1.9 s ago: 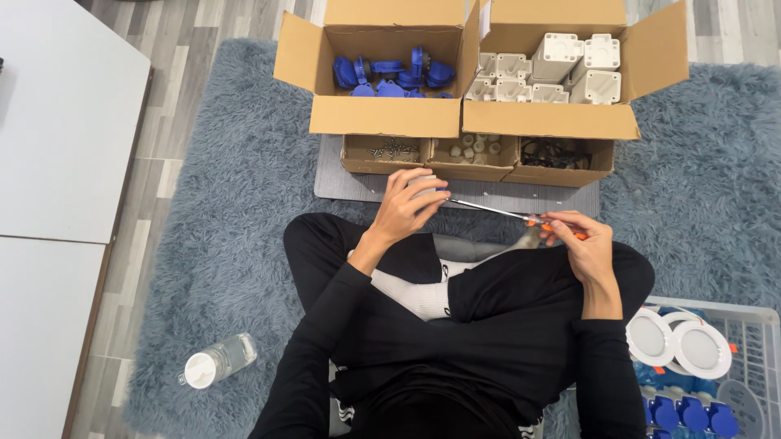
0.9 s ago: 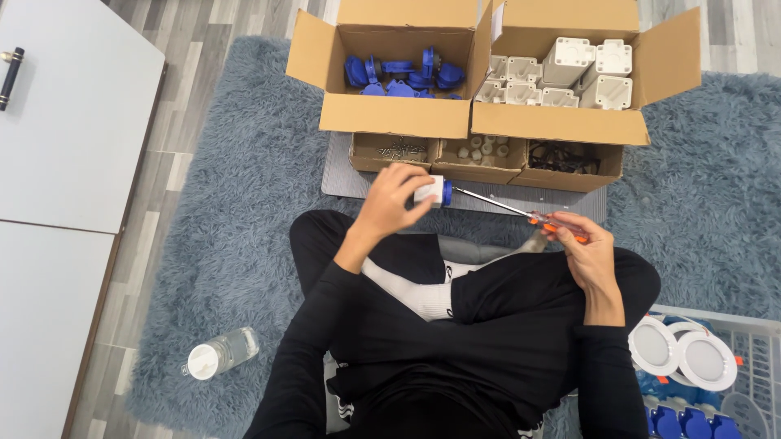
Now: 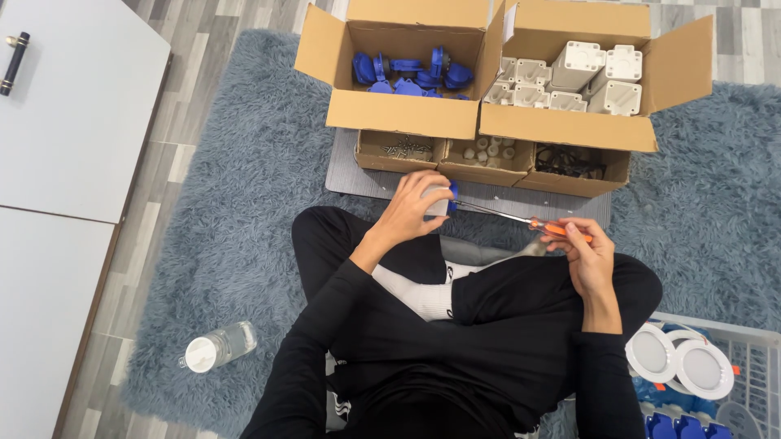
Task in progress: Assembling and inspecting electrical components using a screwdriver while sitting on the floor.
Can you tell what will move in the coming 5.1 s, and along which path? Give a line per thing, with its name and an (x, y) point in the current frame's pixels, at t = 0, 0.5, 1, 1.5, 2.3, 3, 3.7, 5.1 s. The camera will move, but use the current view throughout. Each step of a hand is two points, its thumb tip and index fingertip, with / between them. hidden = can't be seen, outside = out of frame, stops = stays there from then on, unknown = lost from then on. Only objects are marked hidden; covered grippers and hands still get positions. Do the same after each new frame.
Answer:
left hand: (444, 216)/(454, 195) (452, 216)/(450, 205) (452, 211)/(447, 207) (452, 210)/(447, 208) (449, 212)/(453, 205) (444, 215)/(451, 208) stops
right hand: (571, 224)/(563, 217) (568, 225)/(559, 219) (567, 227)/(558, 220) (565, 230)/(558, 221) (547, 229)/(539, 222) (547, 230)/(546, 222) (549, 226)/(540, 225) (553, 237)/(547, 231)

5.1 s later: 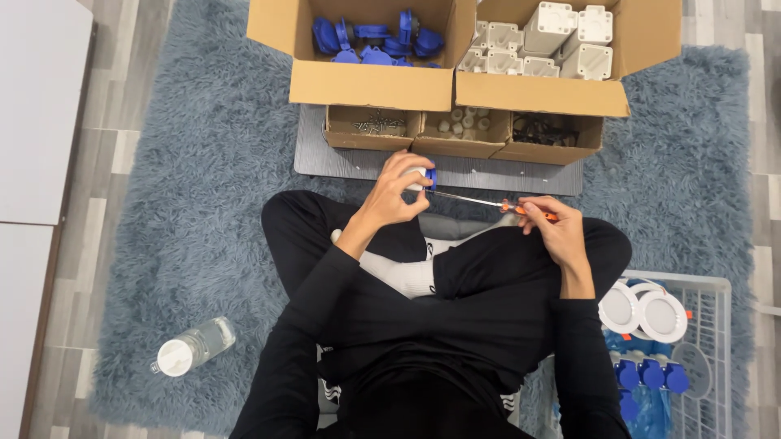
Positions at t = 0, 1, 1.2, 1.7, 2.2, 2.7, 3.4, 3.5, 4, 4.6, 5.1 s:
orange-handled screwdriver: (499, 205) (498, 207) (499, 208) (501, 204) (503, 205) (502, 211) (501, 231) (491, 259) (458, 289) stops
left hand: (425, 193)/(430, 185) (425, 193)/(431, 185) (426, 193)/(431, 186) (426, 192)/(430, 185) (428, 195)/(435, 188) (433, 196)/(435, 189) (406, 163)/(411, 162) (380, 140)/(382, 139) (424, 183)/(427, 159) (424, 194)/(428, 173) (422, 192)/(430, 163)
right hand: (527, 204)/(521, 199) (537, 201)/(523, 209) (536, 202)/(524, 211) (532, 204)/(523, 206) (520, 217)/(526, 200) (538, 208)/(529, 206) (538, 229)/(528, 226) (517, 252)/(509, 248) (472, 293)/(467, 284) (480, 298)/(470, 287) (476, 303)/(470, 290)

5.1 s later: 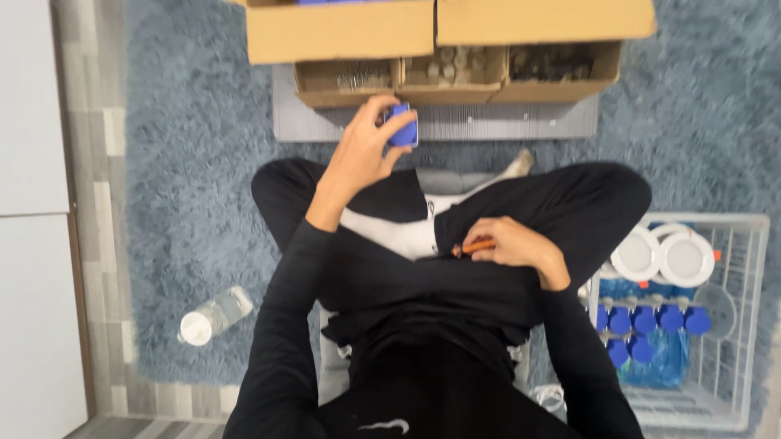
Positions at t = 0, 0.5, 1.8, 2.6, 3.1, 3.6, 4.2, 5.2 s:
orange-handled screwdriver: (456, 251) (456, 254) (455, 263) (455, 263) (455, 260) (453, 265) (464, 257) (455, 268)
blue flip-lid socket with black back: (402, 126) (399, 122) (414, 205) (411, 357) (395, 324) (401, 250) (362, 222) (364, 239)
left hand: (408, 148)/(414, 114) (406, 145)/(413, 110) (433, 218)/(407, 199) (391, 383)/(395, 374) (382, 354)/(391, 351) (412, 254)/(410, 230) (334, 198)/(360, 193) (376, 225)/(377, 226)
right hand: (473, 260)/(467, 247) (477, 255)/(467, 249) (495, 165)/(487, 174) (493, 199)/(489, 190) (466, 259)/(469, 251) (461, 270)/(467, 260) (481, 274)/(479, 253) (471, 277)/(472, 262)

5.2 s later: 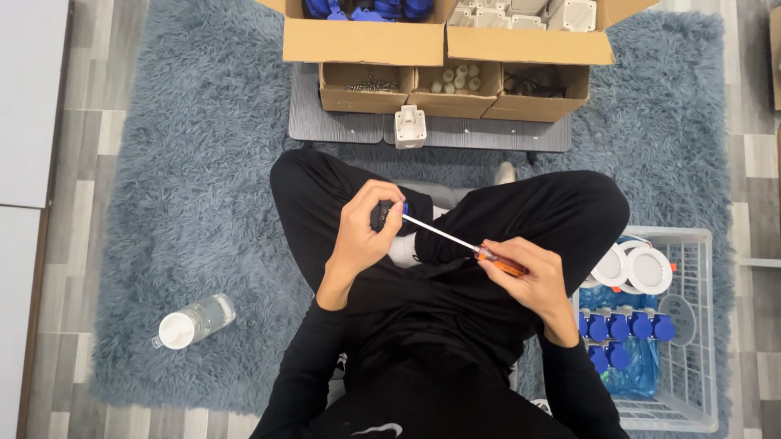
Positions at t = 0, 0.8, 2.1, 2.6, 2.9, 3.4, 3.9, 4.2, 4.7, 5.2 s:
orange-handled screwdriver: (471, 246) (456, 246) (454, 234) (452, 240) (451, 233) (451, 240) (448, 234) stops
blue flip-lid socket with black back: (392, 215) (399, 205) (388, 197) (387, 196) (387, 195) (386, 196) (383, 190) stops
left hand: (402, 203)/(402, 206) (413, 189)/(411, 202) (404, 180)/(402, 196) (403, 178)/(401, 194) (402, 178)/(400, 194) (402, 177)/(400, 193) (399, 171)/(398, 186) (401, 172)/(395, 185) (400, 176)/(393, 190) (399, 174)/(393, 192)
right hand: (482, 260)/(483, 245) (475, 259)/(463, 255) (462, 252)/(460, 234) (467, 250)/(455, 245) (461, 251)/(459, 235) (468, 251)/(454, 245) (458, 252)/(452, 238) (459, 252)/(456, 239) (462, 246)/(450, 249) (452, 254)/(449, 240)

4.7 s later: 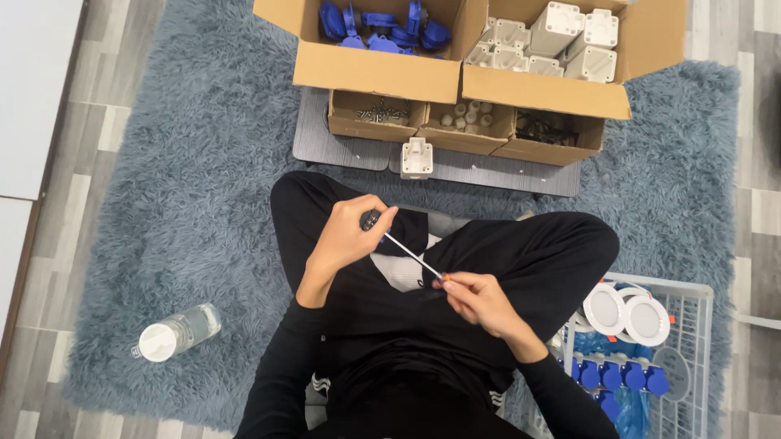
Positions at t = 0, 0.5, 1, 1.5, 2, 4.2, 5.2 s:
orange-handled screwdriver: (433, 271) (432, 272) (431, 274) (426, 277) (427, 274) (451, 293) (451, 293)
left hand: (393, 212)/(384, 225) (391, 209)/(384, 226) (393, 210)/(386, 225) (388, 205)/(380, 219) (390, 206)/(380, 221) (401, 212)/(398, 214) (412, 240)/(404, 207)
right hand: (450, 282)/(438, 282) (439, 288)/(437, 274) (445, 285)/(433, 281) (438, 289)/(430, 279) (437, 291)/(436, 276) unknown

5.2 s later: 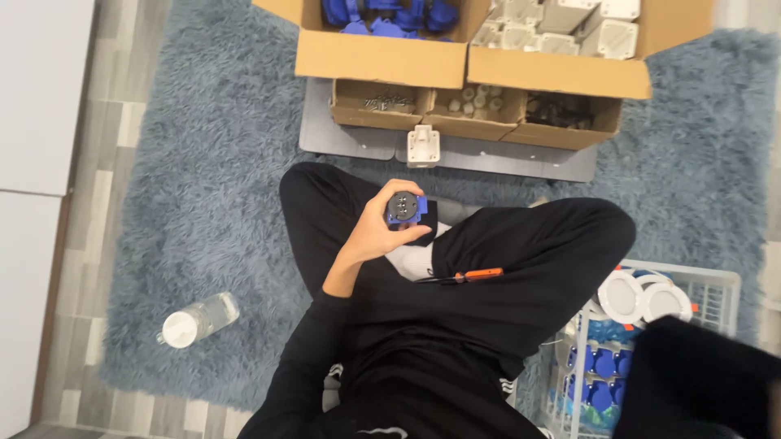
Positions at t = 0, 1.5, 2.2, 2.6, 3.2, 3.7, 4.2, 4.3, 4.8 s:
blue flip-lid socket with black back: (405, 207) (442, 237) (442, 233) (436, 236) (440, 238) (443, 226) (439, 225) stops
left hand: (429, 229)/(421, 195) (429, 203)/(454, 232) (436, 211)/(462, 223) (424, 201)/(446, 230) (432, 205)/(451, 226) (445, 227)/(454, 208) (449, 245)/(454, 207) (449, 248)/(454, 206) (438, 231)/(442, 203)
right hand: (728, 291)/(761, 285) (486, 236)/(459, 222) (424, 246)/(450, 210) (474, 245)/(449, 222) (426, 260)/(449, 217) (433, 242)/(456, 207) (447, 232)/(453, 205) (447, 232)/(454, 204) (443, 236)/(449, 208)

